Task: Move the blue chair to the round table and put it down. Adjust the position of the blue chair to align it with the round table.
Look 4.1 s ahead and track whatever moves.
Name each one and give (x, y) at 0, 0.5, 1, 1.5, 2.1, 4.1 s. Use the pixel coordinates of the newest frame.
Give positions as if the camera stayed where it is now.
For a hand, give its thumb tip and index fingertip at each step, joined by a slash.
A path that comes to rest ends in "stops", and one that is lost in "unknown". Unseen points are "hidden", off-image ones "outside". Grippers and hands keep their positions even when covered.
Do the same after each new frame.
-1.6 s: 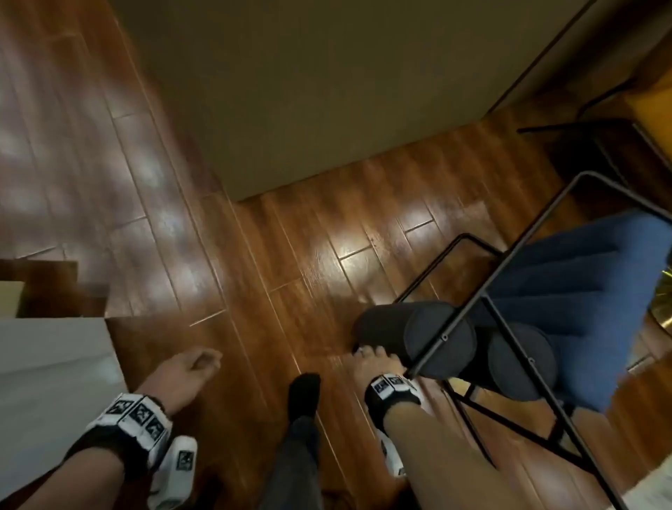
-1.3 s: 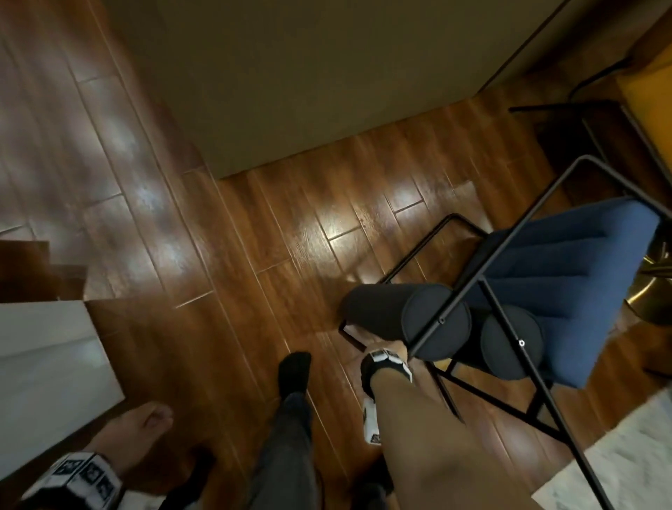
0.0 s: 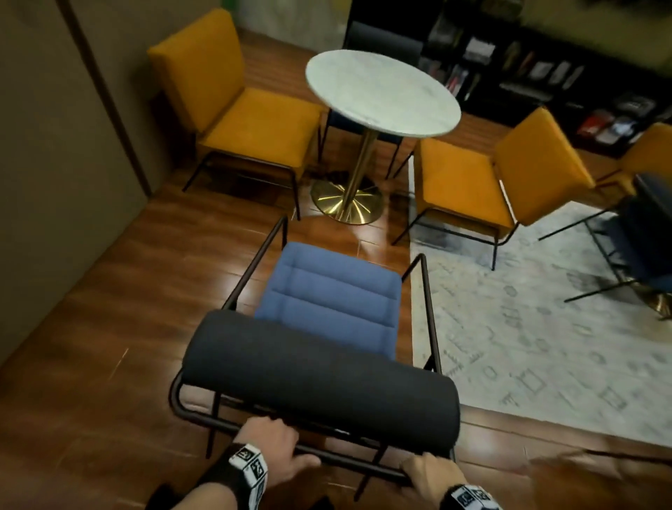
blue chair with black metal frame: (323, 342) (342, 318) hidden hidden hidden (379, 197)
left hand: (324, 461)/(286, 445) (337, 419)/(311, 405) unknown
right hand: (397, 474)/(399, 457) (420, 453)/(415, 422) unknown

